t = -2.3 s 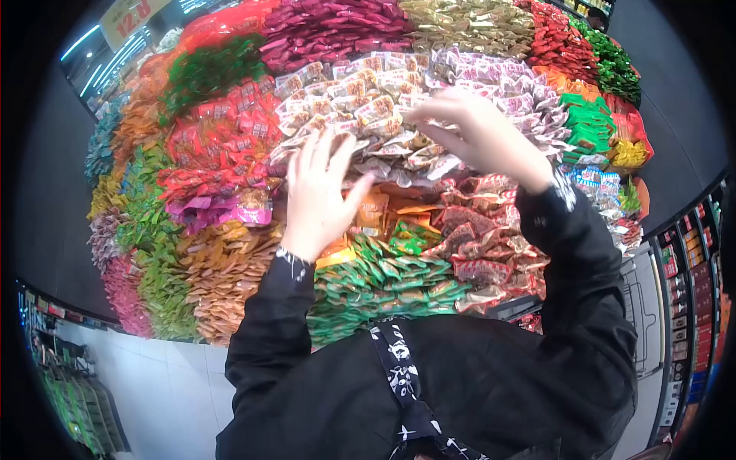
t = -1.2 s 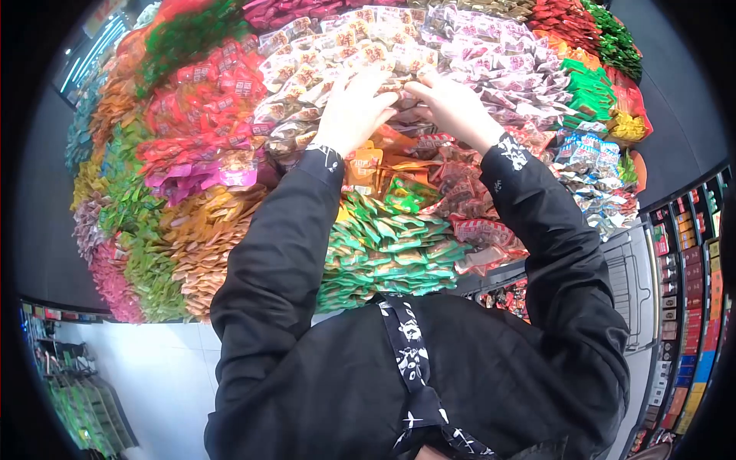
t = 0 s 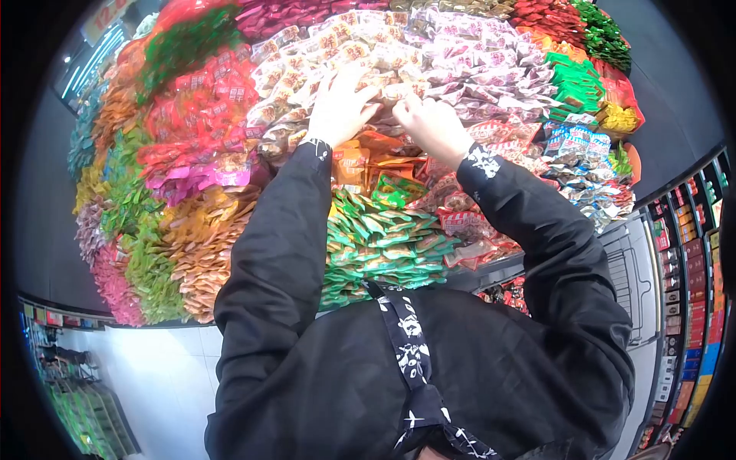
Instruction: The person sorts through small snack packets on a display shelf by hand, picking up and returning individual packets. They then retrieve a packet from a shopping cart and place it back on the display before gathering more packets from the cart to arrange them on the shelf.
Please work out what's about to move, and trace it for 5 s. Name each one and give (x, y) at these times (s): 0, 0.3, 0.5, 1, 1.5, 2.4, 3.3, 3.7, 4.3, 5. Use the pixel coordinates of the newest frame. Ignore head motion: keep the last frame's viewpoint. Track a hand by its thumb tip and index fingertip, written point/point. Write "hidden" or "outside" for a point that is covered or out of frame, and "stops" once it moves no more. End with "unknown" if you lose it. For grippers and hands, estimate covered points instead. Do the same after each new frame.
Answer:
white snack packet with orange edge: hidden hidden hidden hidden hidden hidden (408, 80) (390, 45) (268, 31) (274, 58)
left hand: (376, 105)/(376, 88) (375, 104)/(374, 90) (381, 108)/(375, 90) (380, 117)/(375, 89) (376, 116)/(381, 93) (379, 117)/(377, 94) (378, 120)/(393, 97) (389, 130)/(404, 97) (286, 74)/(274, 63) (287, 83)/(276, 69)
right hand: (412, 118)/(409, 109) (417, 115)/(414, 111) (417, 120)/(415, 112) (416, 112)/(412, 105) (416, 116)/(417, 110) (403, 106)/(394, 101) (431, 102)/(426, 98) (417, 35)/(421, 32) (276, 15)/(272, 15) (274, 53)/(272, 53)

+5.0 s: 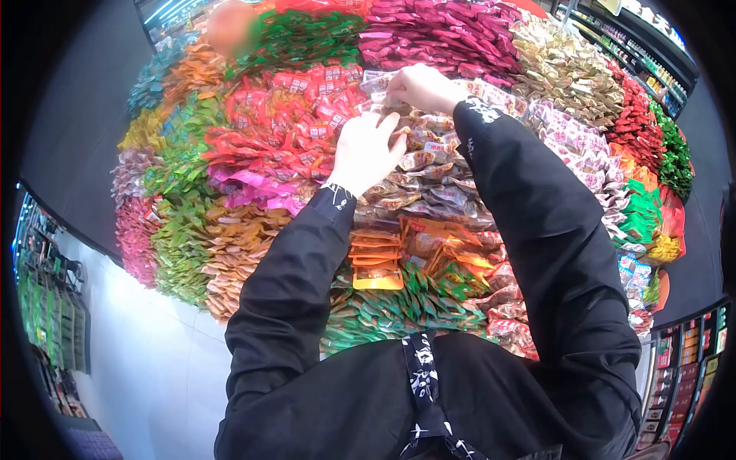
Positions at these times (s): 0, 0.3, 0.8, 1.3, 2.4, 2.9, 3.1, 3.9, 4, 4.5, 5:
white and brown snack packet: hidden hidden hidden hidden hidden hidden hidden hidden (519, 154) (522, 171) (523, 142)
left hand: (401, 138)/(393, 117) (401, 134)/(392, 104) (405, 136)/(402, 103) (436, 137)/(434, 101) (404, 115)/(397, 96) (409, 118)/(400, 103) (408, 116)/(399, 99) (409, 114)/(398, 88) (410, 115)/(401, 89) (433, 127)/(435, 95) (492, 181)/(495, 143)
right hand: (394, 96)/(391, 95) (388, 102)/(391, 96) (507, 91)/(507, 85) (527, 149)/(526, 140) (414, 77)/(409, 73) (411, 94)/(405, 89) (415, 92)/(408, 89) (520, 114)/(510, 104) (536, 153)/(530, 146) (535, 177)/(537, 175) (533, 131)/(531, 121)

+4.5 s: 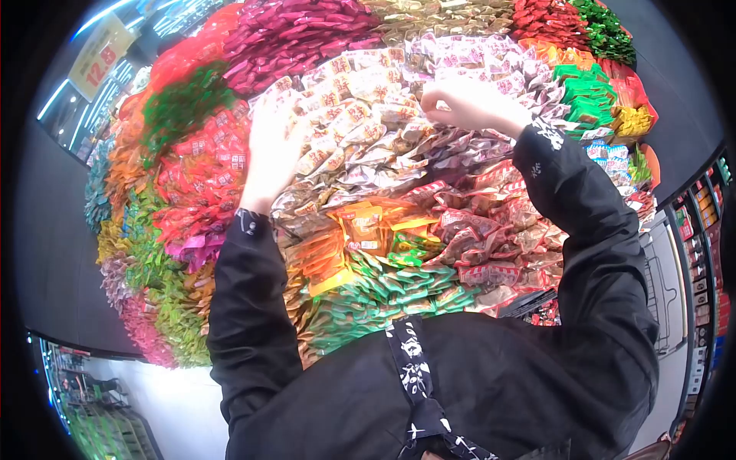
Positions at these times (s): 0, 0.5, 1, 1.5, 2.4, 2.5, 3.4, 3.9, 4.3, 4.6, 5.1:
white and brown snack packet: (414, 115) (385, 90) (294, 66) (293, 92) hidden hidden hidden hidden hidden hidden hidden
white snack packet with orange edge: hidden hidden hidden hidden hidden hidden hidden (400, 148) (396, 150) (363, 151) (360, 194)
left hand: (302, 124)/(291, 96) (376, 143)/(360, 107) (288, 112)/(269, 93) (287, 106)/(275, 93) (357, 177)/(333, 126) (357, 178)/(332, 128) (353, 175)/(328, 129) (355, 176)/(330, 127) (349, 172)/(329, 128) (360, 158)/(349, 129) (370, 212)/(374, 189)
right hand: (430, 114)/(433, 111) (387, 73)/(383, 65) (291, 51)/(285, 51) (288, 78)/(282, 80) (435, 123)/(434, 112) (424, 121)/(423, 106) (403, 122)/(403, 109) (421, 166)/(419, 153) (412, 144)/(408, 127) (370, 147)/(371, 139) (362, 192)/(372, 183)

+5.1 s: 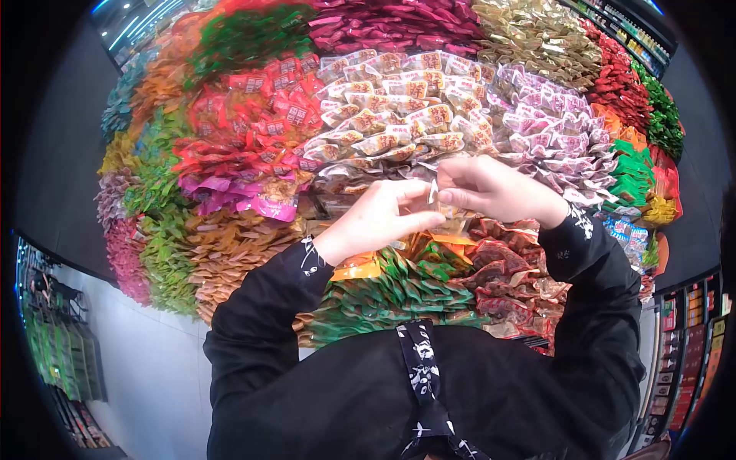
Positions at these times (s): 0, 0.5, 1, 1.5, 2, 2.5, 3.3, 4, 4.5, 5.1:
white snack packet with orange edge: (432, 198) (436, 170) (432, 159) (428, 154) (406, 105) (386, 61) (368, 73) (372, 78) hidden hidden
left hand: (435, 219)/(443, 197) (436, 167)/(437, 163) (423, 148)/(424, 156) (432, 182)/(431, 185) (417, 123)/(410, 130) (355, 90)/(354, 82) (356, 85)/(356, 62) (357, 82)/(368, 62) (358, 79)/(361, 62) (385, 165)/(397, 149)
right hand: (440, 198)/(449, 192) (450, 173)/(448, 159) (426, 173)/(419, 130) (425, 175)/(403, 139) (407, 97)/(402, 88) (373, 47)/(382, 37) (377, 76)/(378, 74) (385, 80)/(385, 74) (494, 91)/(488, 84) (500, 156)/(495, 150)

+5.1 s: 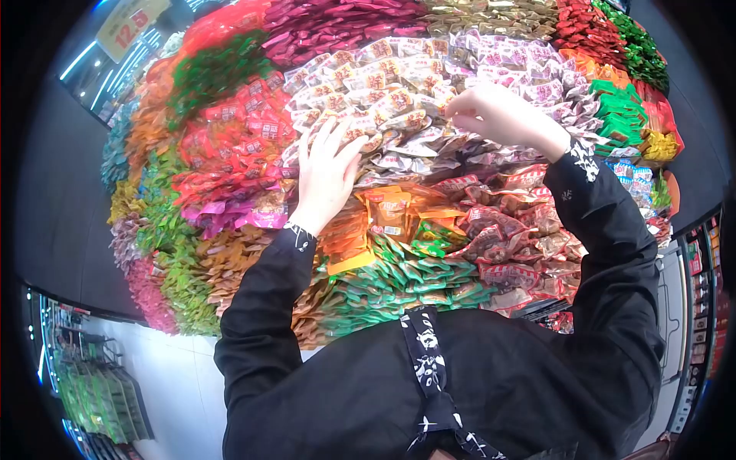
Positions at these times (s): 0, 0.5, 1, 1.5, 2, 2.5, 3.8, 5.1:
white and brown snack packet: (394, 105) (394, 105) (401, 102) (419, 71) (386, 33) (376, 53) (371, 34) (381, 52)
left hand: (354, 157)/(361, 139) (358, 147)/(366, 134) (406, 176)/(405, 156) (420, 165)/(423, 155) (405, 150)/(401, 137) (411, 157)/(403, 135) (400, 149)/(375, 100) (397, 150)/(391, 106)
right hand: (460, 121)/(455, 116) (454, 146)/(451, 134) (418, 120)/(421, 114) (432, 51)/(435, 50) (397, 21)/(396, 18) (396, 52)/(394, 49) (383, 38)/(385, 28) (445, 150)/(445, 135)

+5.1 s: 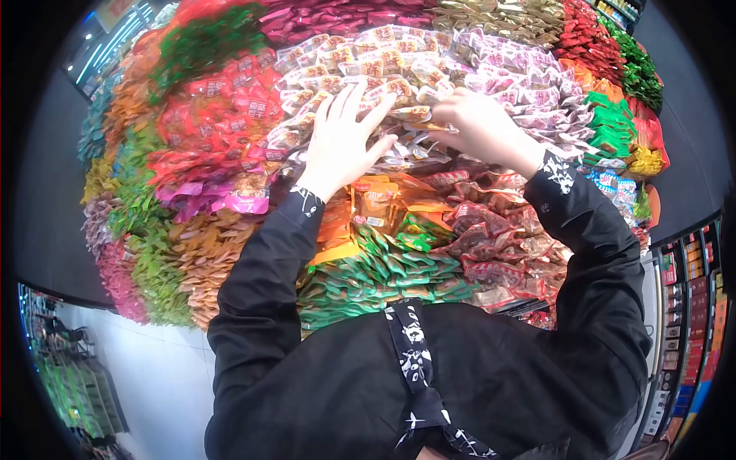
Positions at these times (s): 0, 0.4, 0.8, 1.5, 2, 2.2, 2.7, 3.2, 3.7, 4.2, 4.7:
white and brown snack packet: (409, 114) (403, 105) (418, 31) (393, 38) (371, 41) (364, 40) (362, 37) (373, 36) stops
left hand: (392, 139)/(392, 93) (400, 158)/(387, 90) (397, 157)/(389, 89) unknown
right hand: (441, 143)/(443, 128) (417, 114)/(413, 105) (423, 31)/(414, 17) (405, 50)/(397, 35) (384, 44)/(386, 40) (368, 26)/(365, 28) (365, 21)/(356, 21) (390, 34)/(384, 25) (404, 43)/(395, 37) (414, 29)/(416, 22) (459, 135)/(460, 131)

